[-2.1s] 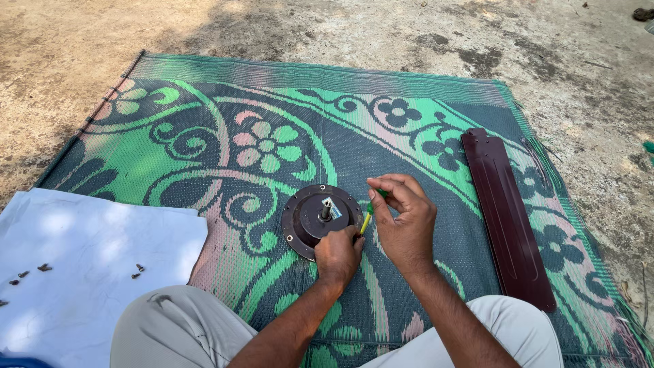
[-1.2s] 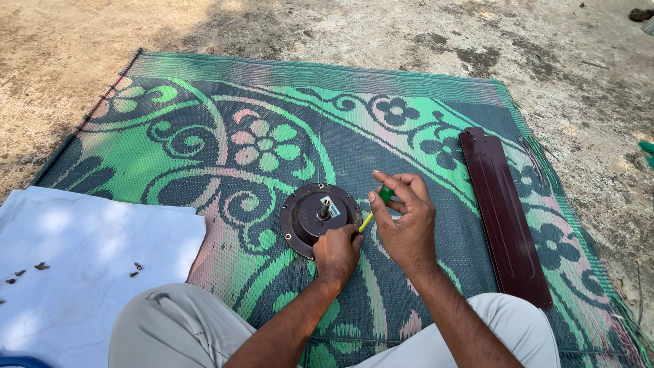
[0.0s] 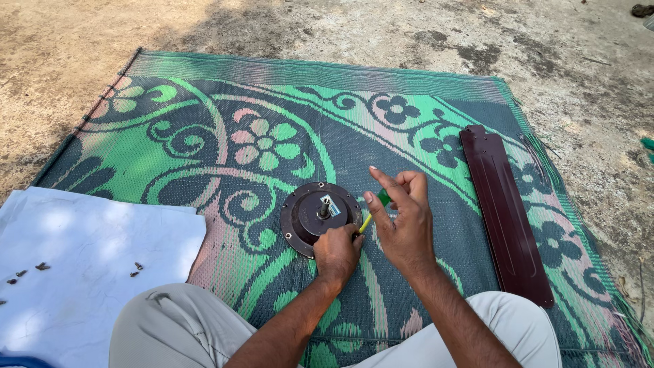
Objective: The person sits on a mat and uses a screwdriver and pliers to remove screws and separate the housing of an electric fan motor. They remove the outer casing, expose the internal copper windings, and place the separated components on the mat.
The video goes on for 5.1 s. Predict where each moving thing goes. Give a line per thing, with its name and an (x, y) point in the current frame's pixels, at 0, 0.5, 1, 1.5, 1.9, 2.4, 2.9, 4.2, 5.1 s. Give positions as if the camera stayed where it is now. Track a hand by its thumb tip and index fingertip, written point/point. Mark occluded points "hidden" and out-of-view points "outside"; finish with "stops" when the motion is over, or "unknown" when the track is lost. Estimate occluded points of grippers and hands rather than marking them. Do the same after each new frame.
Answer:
left hand: (363, 239)/(357, 236) (362, 237)/(357, 235) (362, 236)/(356, 235) (361, 236)/(356, 236) (360, 236)/(355, 233) (360, 233)/(354, 230) (358, 233)/(353, 230) (357, 229)/(352, 225) (359, 227)/(352, 224)
right hand: (369, 197)/(374, 172) (376, 196)/(381, 183) (377, 191)/(378, 173) (375, 191)/(373, 169) (379, 184)/(379, 163) (365, 192)/(364, 169) (364, 192)/(365, 172) (373, 183)/(373, 167) (365, 189)/(374, 179)

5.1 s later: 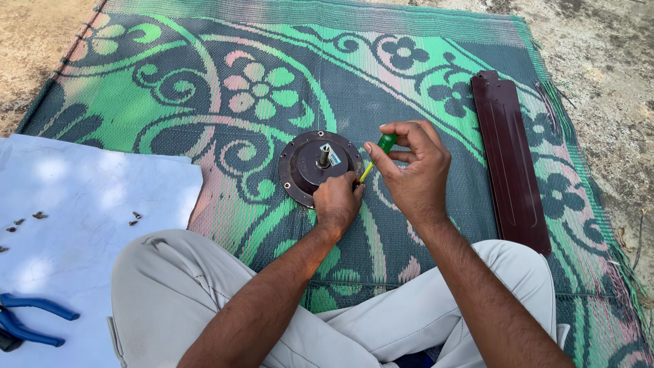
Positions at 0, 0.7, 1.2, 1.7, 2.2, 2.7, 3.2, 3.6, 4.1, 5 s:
green-handled screwdriver with yellow shaft: (377, 156) (383, 156) (380, 149) (379, 143) (381, 142) (385, 143) stops
left hand: (364, 188)/(357, 184) (363, 188)/(356, 186) (365, 186)/(356, 185) (364, 183)/(355, 184) (362, 183)/(354, 184) (364, 195)/(353, 176) (324, 145)/(317, 139) (326, 147)/(322, 144) stops
right hand: (373, 145)/(382, 134) (386, 138)/(386, 117) (381, 143)/(382, 121) (386, 137)/(387, 115) (389, 137)/(389, 112) (390, 137)/(393, 115) (396, 133)/(399, 112) (393, 139)/(392, 113) (391, 138)/(392, 114) (404, 138)/(404, 122)

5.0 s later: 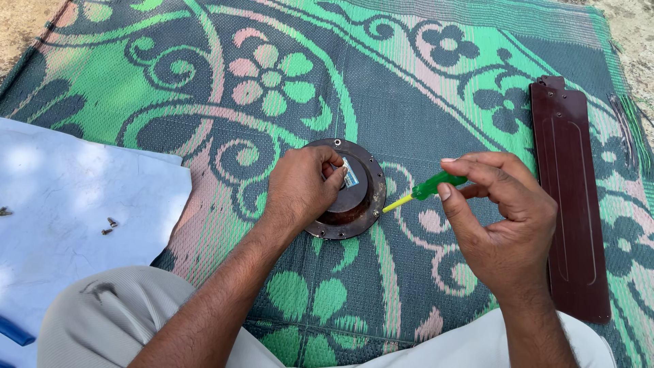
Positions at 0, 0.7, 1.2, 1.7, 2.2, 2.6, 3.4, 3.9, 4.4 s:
right hand: (446, 186)/(448, 166) (433, 186)/(443, 159) (439, 184)/(439, 162) (440, 188)/(432, 166) (455, 177)/(442, 159) (449, 179)/(445, 159) (441, 181)/(449, 159) (451, 178)/(448, 158) (456, 176)/(456, 154)

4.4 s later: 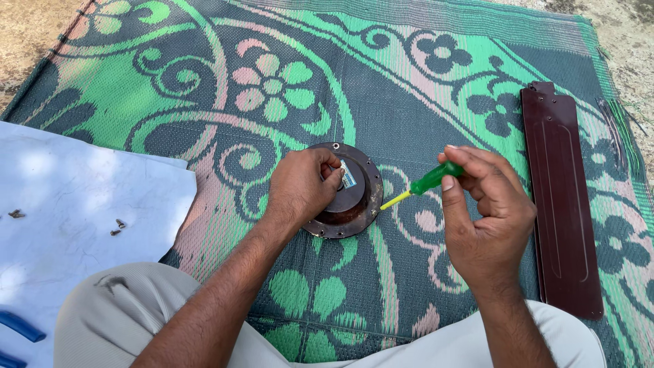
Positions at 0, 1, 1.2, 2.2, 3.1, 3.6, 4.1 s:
green-handled screwdriver with yellow shaft: (420, 186) (417, 185) (411, 187) (418, 190) (418, 196) (492, 190) (398, 201)
right hand: (448, 174)/(448, 152) (439, 175)/(439, 151) (417, 184)/(423, 162) (432, 183)/(432, 160) (423, 188)/(429, 165) (512, 167)/(513, 152) (386, 203)/(382, 180)

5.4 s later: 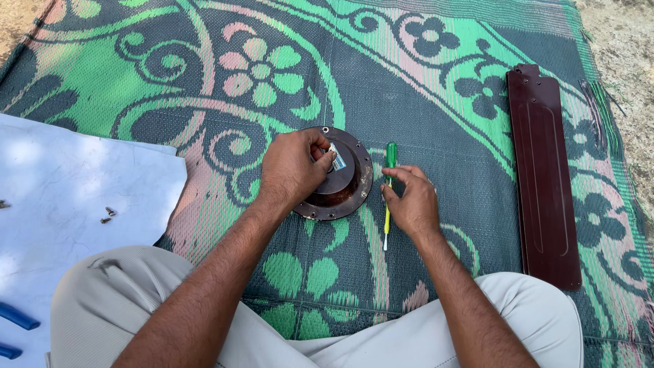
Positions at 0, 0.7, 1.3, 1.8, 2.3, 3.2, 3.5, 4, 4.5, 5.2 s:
small metal screw: (364, 194) (362, 195) (360, 191) (317, 169) (151, 194) (103, 253) (109, 247) (111, 239) (113, 213) (127, 214)
left hand: (331, 158)/(326, 152) (331, 158)/(325, 153) (331, 159)/(326, 153) (307, 166)/(301, 163) (160, 191)/(160, 203) (93, 244)/(92, 251) (90, 244)/(93, 251) (75, 230)/(79, 239) (71, 223)/(77, 231) (104, 219)/(106, 225)
right hand: (381, 188)/(383, 174) (362, 199)/(364, 197) (368, 191)/(361, 186) (327, 172)/(326, 158) (167, 198)/(162, 177) (114, 252)/(120, 245) (118, 248)/(120, 240) (116, 237)/(118, 235) (116, 208)/(120, 214) (133, 208)/(124, 197)

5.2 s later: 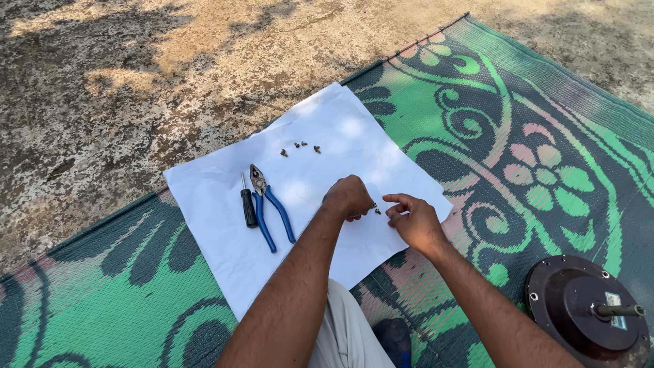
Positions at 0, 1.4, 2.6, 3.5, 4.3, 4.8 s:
round maroon fan motor: (587, 314) (587, 314) (594, 320) (556, 309) (594, 313) (599, 313)
left hand: (365, 206)/(363, 211) (550, 305)/(544, 285) (539, 299)/(519, 312) (529, 267)/(519, 275) (572, 272)/(544, 273) (570, 272)/(552, 272)
right hand: (390, 214)/(386, 201) (596, 317)/(595, 304) (626, 315)/(641, 295) (618, 315)/(609, 304) outside/(645, 310) outside/(649, 309)

